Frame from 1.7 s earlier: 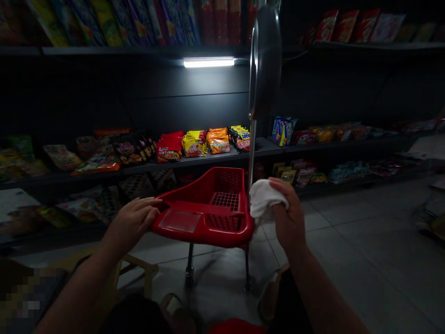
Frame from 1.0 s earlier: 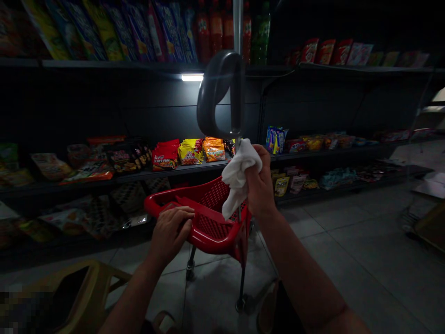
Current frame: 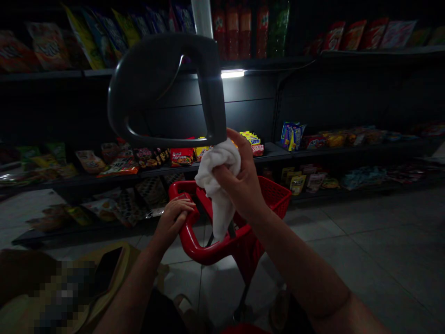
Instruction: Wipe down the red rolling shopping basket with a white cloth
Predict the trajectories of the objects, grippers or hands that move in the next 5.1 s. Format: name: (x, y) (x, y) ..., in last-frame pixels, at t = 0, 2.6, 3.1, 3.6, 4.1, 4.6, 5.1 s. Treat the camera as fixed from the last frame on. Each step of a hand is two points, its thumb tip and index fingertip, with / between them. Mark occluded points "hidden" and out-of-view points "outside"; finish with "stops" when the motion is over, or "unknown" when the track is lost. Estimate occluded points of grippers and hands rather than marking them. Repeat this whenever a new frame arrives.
red rolling shopping basket: (233, 212) (236, 203) (231, 196) (227, 195) (224, 197) stops
white cloth: (218, 181) (219, 215) (219, 210) (243, 206) (231, 213) (244, 216) (256, 213)
left hand: (186, 212)/(192, 212) (175, 192)/(177, 204) (190, 194)/(188, 201) (186, 194)/(180, 202) (194, 206)/(178, 189) (200, 219)/(209, 211) (192, 209)/(174, 194)
right hand: (213, 163)/(225, 131) (218, 215)/(217, 206) (218, 204)/(218, 203) (242, 203)/(240, 198) (231, 210)/(228, 203) (243, 213)/(241, 206) (257, 209)/(257, 201)

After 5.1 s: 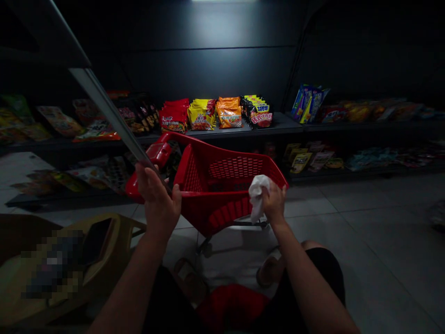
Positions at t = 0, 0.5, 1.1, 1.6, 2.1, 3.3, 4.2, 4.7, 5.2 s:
red rolling shopping basket: (219, 178) (222, 182) (223, 179) (226, 177) (229, 176) (228, 174) (229, 174) (228, 174) (232, 175)
white cloth: (258, 194) (258, 194) (256, 194) (288, 191) (223, 208) (204, 208) (232, 215) (228, 225) (256, 198)
left hand: (179, 189)/(147, 170) (178, 192)/(147, 170) (187, 195)/(185, 188) (192, 195)/(188, 186) (197, 192)/(191, 185) (197, 189)/(191, 182) (199, 187)/(194, 180) (198, 187)/(193, 180) (202, 195)/(195, 177)
right hand: (260, 189)/(260, 180) (261, 195)/(255, 186) (258, 198)/(253, 187) (292, 193)/(291, 182) (231, 206)/(231, 198) (207, 214)/(201, 213) (237, 208)/(240, 201) (237, 216)/(239, 212) (259, 193)/(269, 186)

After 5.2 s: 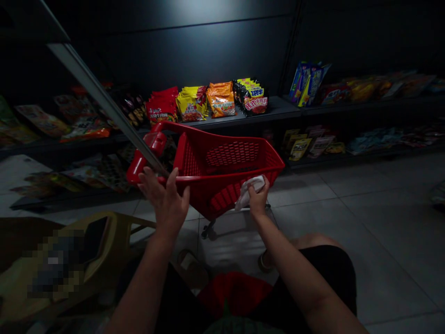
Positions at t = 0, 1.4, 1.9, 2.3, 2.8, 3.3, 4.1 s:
white cloth: (250, 189) (223, 202) (227, 212) (229, 219) (217, 216) (218, 196) (218, 198)
left hand: (189, 190)/(179, 172) (207, 181)/(207, 178) (207, 182)/(208, 178) (207, 183)/(208, 179) (211, 188)/(211, 175) (211, 197)/(213, 191) (210, 203)/(215, 192)
right hand: (252, 184)/(264, 176) (227, 201)/(230, 195) unknown

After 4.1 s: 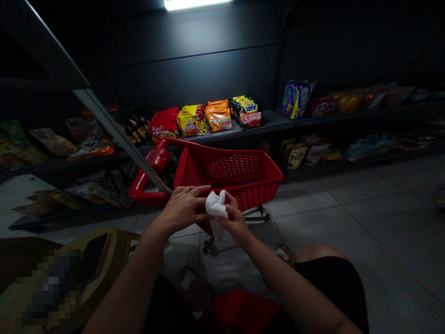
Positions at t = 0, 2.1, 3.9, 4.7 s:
red rolling shopping basket: (219, 176) (215, 183) (209, 185) (221, 182)
white cloth: (217, 210) (269, 208) (259, 209) (207, 228)
left hand: (209, 215)/(214, 204) (202, 198)/(205, 193) (197, 203)/(199, 198) (203, 197)/(206, 193)
right hand: (214, 219)/(216, 213) (271, 195)/(270, 195) (265, 201)/(269, 197) (208, 236)/(201, 221)

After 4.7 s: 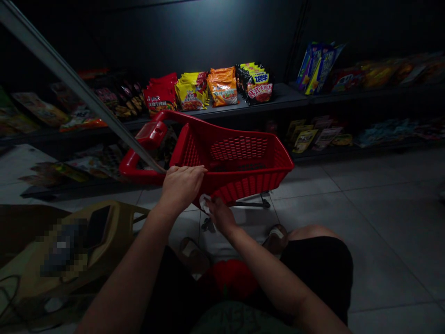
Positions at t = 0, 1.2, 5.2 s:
white cloth: (207, 206) hidden (234, 202)

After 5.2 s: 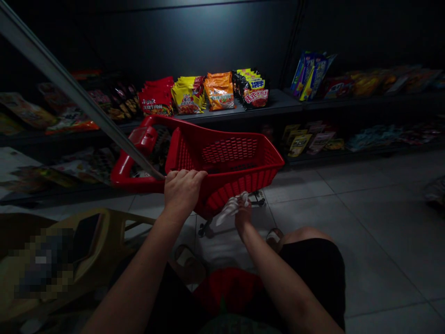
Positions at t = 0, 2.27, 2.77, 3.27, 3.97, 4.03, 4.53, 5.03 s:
red rolling shopping basket: (216, 161) (217, 162) (215, 163) (212, 164) (210, 166) (210, 167) (208, 166) (204, 169)
white cloth: (232, 208) hidden (230, 213) (227, 224) (221, 213) (219, 215) (224, 204) (237, 196)
left hand: (200, 180)/(206, 174) (199, 181)/(204, 175) (198, 182)/(203, 175) (192, 183)/(198, 177) (190, 186)/(196, 178) (190, 187)/(196, 179) (189, 187)/(195, 180) (187, 189)/(193, 183)

